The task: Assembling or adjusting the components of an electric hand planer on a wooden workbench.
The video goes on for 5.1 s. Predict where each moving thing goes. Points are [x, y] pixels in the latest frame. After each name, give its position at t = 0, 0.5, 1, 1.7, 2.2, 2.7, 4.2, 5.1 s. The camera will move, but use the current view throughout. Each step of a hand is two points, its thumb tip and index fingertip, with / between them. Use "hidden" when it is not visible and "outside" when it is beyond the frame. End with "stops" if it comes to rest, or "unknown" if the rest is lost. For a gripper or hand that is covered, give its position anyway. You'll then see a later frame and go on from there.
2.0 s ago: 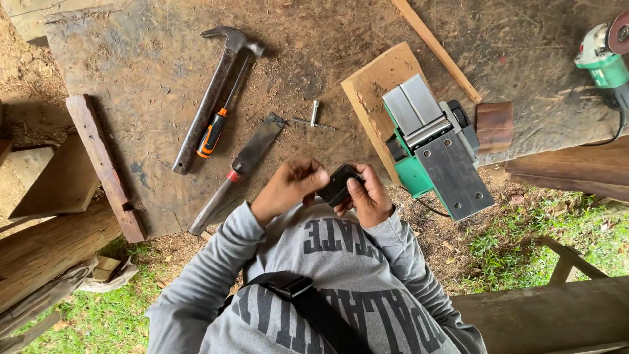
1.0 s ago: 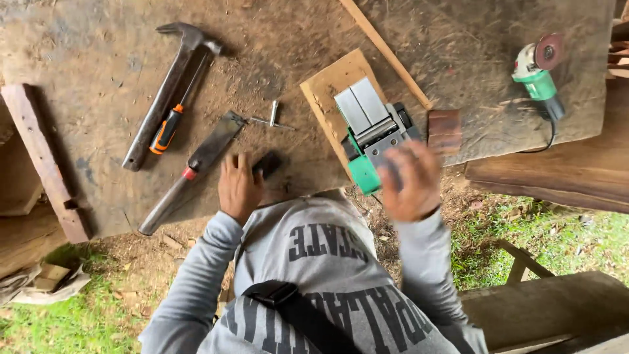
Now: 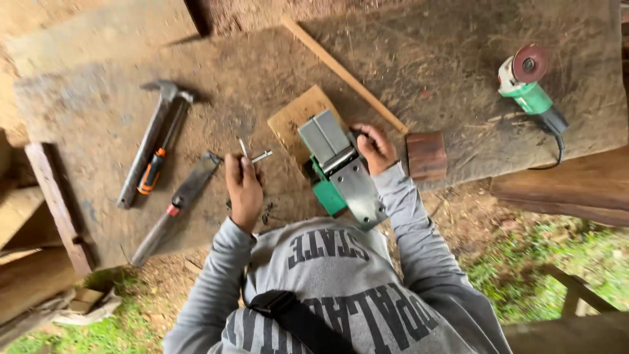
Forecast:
green and silver electric hand planer: [340, 169] [348, 176] [351, 163] [358, 168] [358, 172] [372, 163] [360, 170] [394, 160]
metal T-handle socket wrench: [253, 158] [302, 172] [363, 153] [445, 128] [439, 135] [433, 141] [446, 132] hidden
left hand: [249, 159]/[249, 164] [277, 176]/[276, 174] [347, 174]/[351, 158] [353, 165]/[361, 160] [359, 159]/[355, 154] [356, 144]/[341, 147] [341, 161]/[363, 150] [330, 166]/[333, 158]
right hand: [363, 139]/[361, 128] [364, 149]/[359, 134] [354, 144]/[350, 134] [353, 143]/[345, 135] [353, 139]/[346, 131] [348, 154]/[355, 139] [345, 149]/[341, 147] [382, 169]/[371, 123]

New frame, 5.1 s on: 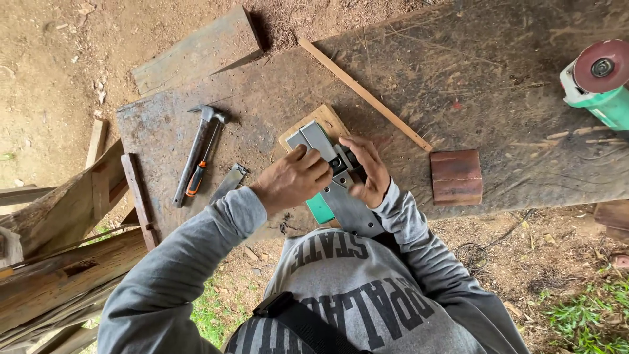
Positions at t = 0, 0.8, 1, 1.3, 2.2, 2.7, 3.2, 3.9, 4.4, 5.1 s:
metal T-handle socket wrench: hidden [334, 166] [331, 160] [327, 142] hidden hidden [320, 166] [316, 157] [313, 151] [315, 159]
left hand: [316, 179]/[317, 171] [334, 172]/[325, 167] [323, 170]/[318, 161] [307, 163]/[324, 157] [321, 175]/[313, 165] [319, 166]/[316, 162] [309, 177]/[303, 173] [313, 172]/[310, 162] [301, 174]/[310, 161] [307, 171]/[300, 163]
right hand: [348, 186]/[345, 137] [332, 171]/[329, 154] [326, 172]/[321, 159] [324, 172]/[321, 160] [323, 174]/[321, 163] [330, 165]/[324, 151] [349, 146]/[336, 132] [323, 153]/[331, 131] [322, 144]/[335, 126] [311, 173]/[314, 161]

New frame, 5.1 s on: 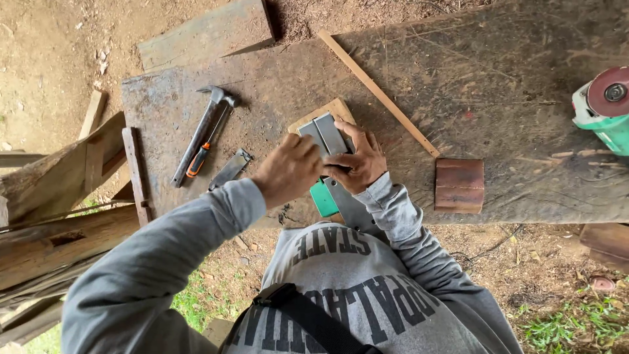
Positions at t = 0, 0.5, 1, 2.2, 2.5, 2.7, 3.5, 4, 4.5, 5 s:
metal T-handle socket wrench: [328, 158] [329, 164] hidden [341, 181] [332, 147] [340, 180] [341, 155] [349, 160] [357, 165] [356, 152]
left hand: [318, 169]/[312, 161] [316, 172]/[327, 159] [312, 170]/[307, 173] [328, 174]/[328, 165] [323, 173]/[327, 161] [326, 174]/[322, 167] [331, 171]/[325, 161] [325, 171]/[330, 163] [337, 167]/[335, 160] [352, 169]/[353, 139]
right hand: [322, 172]/[326, 160] [324, 172]/[328, 154] [356, 153]/[352, 138] [359, 152]/[346, 147] [360, 152]/[347, 146] [362, 152]/[349, 145] [333, 168]/[337, 157] [350, 157]/[347, 143] [363, 151]/[359, 134] [342, 164]/[349, 155]

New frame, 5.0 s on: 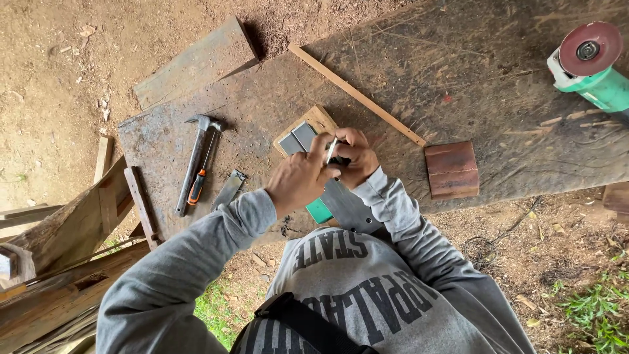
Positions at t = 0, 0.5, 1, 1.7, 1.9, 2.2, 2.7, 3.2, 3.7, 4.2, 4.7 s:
green and silver electric hand planer: [332, 185] [331, 183] [328, 191] [316, 193] [316, 195] [317, 194] [317, 197] [317, 195] stops
metal T-handle socket wrench: [330, 152] [332, 148] [292, 169] [237, 197] [249, 188] stops
left hand: [332, 170]/[330, 141] [327, 166]/[318, 156] [324, 169]/[329, 160] [286, 192]/[286, 183] [299, 198]/[303, 189] [301, 196]/[307, 186] [301, 193]/[310, 183] [303, 190]/[311, 181] [304, 187]/[309, 176] stops
right hand: [325, 167]/[330, 157] [325, 163]/[327, 151] [335, 171]/[336, 154] [326, 177]/[328, 172] [324, 177]/[329, 173] [330, 177]/[332, 173] [326, 185]/[329, 178] [324, 182]/[331, 178] [325, 184]/[327, 177] [328, 176]/[332, 172] [326, 179]/[331, 174]

